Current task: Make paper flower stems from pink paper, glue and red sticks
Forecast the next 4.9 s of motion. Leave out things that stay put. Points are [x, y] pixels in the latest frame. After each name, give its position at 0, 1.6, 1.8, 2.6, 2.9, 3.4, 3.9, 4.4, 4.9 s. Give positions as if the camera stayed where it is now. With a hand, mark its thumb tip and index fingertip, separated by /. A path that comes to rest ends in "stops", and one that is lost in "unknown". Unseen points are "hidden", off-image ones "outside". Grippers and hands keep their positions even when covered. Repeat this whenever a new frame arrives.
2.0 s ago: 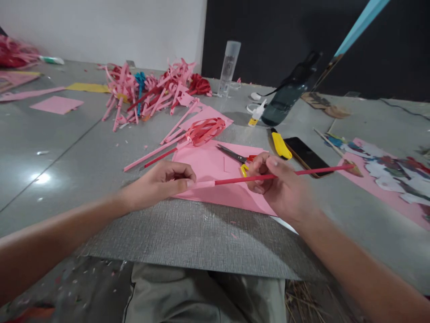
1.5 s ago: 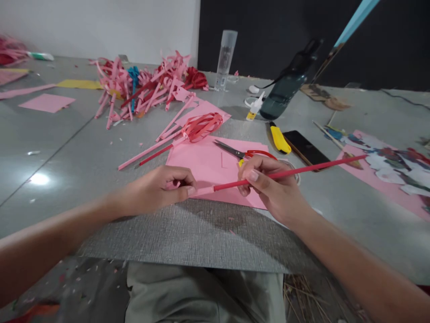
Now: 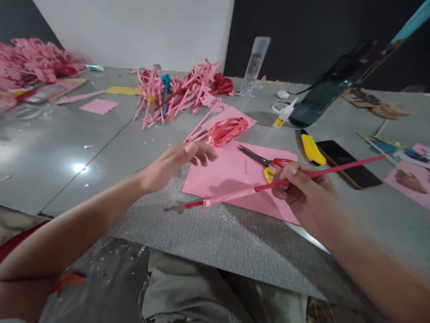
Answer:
red stick wrapped with pink paper: [275, 185] [283, 175] [286, 172] [286, 170] [284, 170] [269, 153] [271, 154] [269, 155] [262, 163]
right hand: [283, 168]/[288, 181] [309, 157]/[305, 171] [310, 157]/[306, 170] [312, 156]/[306, 168] [335, 150]/[307, 163] [349, 146]/[343, 156] [350, 147]/[345, 157] [345, 148]/[343, 160] [327, 154]/[318, 165]

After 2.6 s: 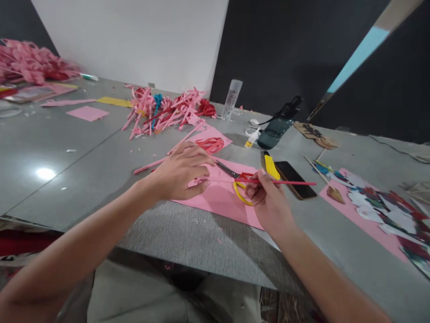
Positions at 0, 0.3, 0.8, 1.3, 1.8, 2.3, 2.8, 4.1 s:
red stick wrapped with pink paper: [242, 180] [240, 180] [233, 167] [234, 168] [232, 168] [227, 174] [220, 180] [222, 179]
left hand: [208, 180]/[204, 181] [205, 176]/[202, 179] [199, 165]/[202, 164] [202, 166]/[205, 166] [201, 166]/[206, 169] [207, 172]/[208, 174] [212, 180]/[210, 180] [212, 176]/[210, 180]
right hand: [258, 170]/[258, 179] [269, 167]/[257, 176] [284, 166]/[281, 172] [283, 166]/[282, 173] [279, 167]/[279, 175] [266, 170]/[264, 177] [249, 179]/[250, 181] [231, 190]/[236, 178]

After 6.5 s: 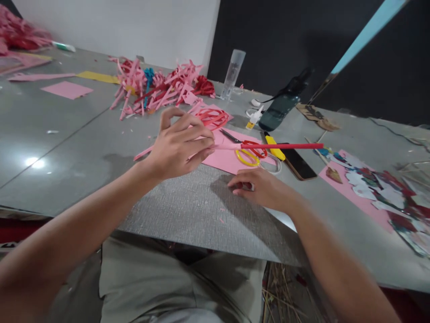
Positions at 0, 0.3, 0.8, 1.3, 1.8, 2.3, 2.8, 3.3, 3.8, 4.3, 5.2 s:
red stick wrapped with pink paper: [239, 146] [239, 148] [235, 149] [233, 134] [232, 136] [230, 136] [230, 135] [227, 127] [225, 124] [221, 117] [224, 121]
scissors with red and yellow handles: [243, 146] [243, 146] [243, 146] [243, 146] [241, 146] [242, 147] [266, 140] [263, 143] [260, 139] stops
white tape ring: [270, 164] [270, 164] [270, 164] [269, 165] [256, 165] [261, 166] [277, 166] stops
large pink paper sheet: [225, 153] [225, 153] [225, 153] [225, 153] [225, 153] [225, 153] [225, 153] [225, 153] [226, 151] [224, 146] [227, 144]
left hand: [208, 148]/[213, 149] [209, 150]/[214, 151] [210, 149]/[213, 150] [208, 142]/[212, 143] [208, 142]/[209, 144] [208, 142]/[211, 143] [208, 141]/[210, 143] [203, 135]/[207, 136] [204, 133]/[206, 134] [202, 130]/[202, 129] [202, 130]/[203, 128]
right hand: [234, 190]/[228, 190] [237, 193]/[235, 194] [229, 194]/[229, 199] [258, 158]/[260, 146] [243, 165]/[245, 152] [247, 167]/[244, 158] [274, 149]/[272, 146] [265, 155]/[259, 148] [236, 172]/[229, 162] [237, 166]/[226, 160] [237, 169]/[227, 159]

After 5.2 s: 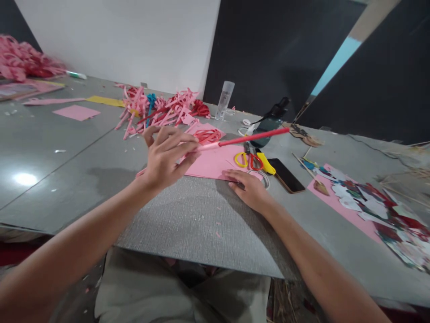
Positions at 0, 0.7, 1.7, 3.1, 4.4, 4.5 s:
red stick wrapped with pink paper: [216, 144] [222, 172] [200, 167] [199, 173] stops
left hand: [198, 151]/[199, 150] [204, 163]/[207, 163] [199, 165]/[199, 167] [206, 174]/[210, 176] [207, 174]/[209, 173] [207, 174]/[209, 171]
right hand: [231, 184]/[221, 174] [233, 180]/[225, 175] [230, 181]/[229, 189] [234, 183]/[232, 181] stops

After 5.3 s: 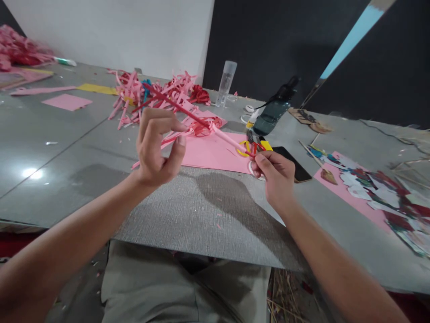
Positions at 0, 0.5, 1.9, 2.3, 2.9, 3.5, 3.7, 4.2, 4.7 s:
red stick wrapped with pink paper: [207, 126] [198, 127] [194, 135] [195, 131] [201, 127] [220, 114] [222, 111] [219, 113] [223, 111]
left hand: [186, 140]/[189, 130] [194, 132]/[196, 130] [190, 126]/[191, 130] [171, 113]/[187, 126] [150, 106]/[182, 119] [124, 236]/[138, 209] [95, 238]/[111, 216] [95, 231]/[108, 210] unknown
right hand: [254, 155]/[253, 164] [248, 157]/[247, 167] [242, 162]/[243, 164] [244, 162]/[246, 161] [247, 160]/[250, 158] [258, 154]/[262, 154] [260, 154]/[263, 153] [258, 152]/[261, 153] [260, 150]/[263, 152]

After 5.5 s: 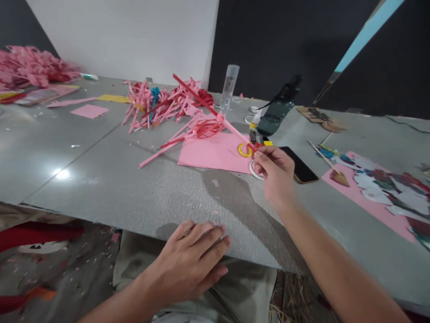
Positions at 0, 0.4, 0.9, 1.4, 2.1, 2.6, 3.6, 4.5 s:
red stick wrapped with pink paper: [218, 117] [209, 121] [208, 115] [220, 110] [181, 133] [176, 141] [163, 132] [163, 132]
left hand: [225, 266]/[230, 242] [206, 249]/[213, 230] [179, 216]/[188, 207] [195, 158]/[198, 163] [178, 140]/[185, 151] [193, 156]/[187, 159] [179, 136]/[168, 149] [178, 137]/[167, 148]
right hand: [255, 151]/[258, 153] [249, 154]/[253, 156] [245, 155]/[247, 163] [235, 162]/[235, 165] [221, 166]/[223, 173] [220, 171]/[221, 172] [225, 202]/[215, 205] [218, 210]/[201, 209]

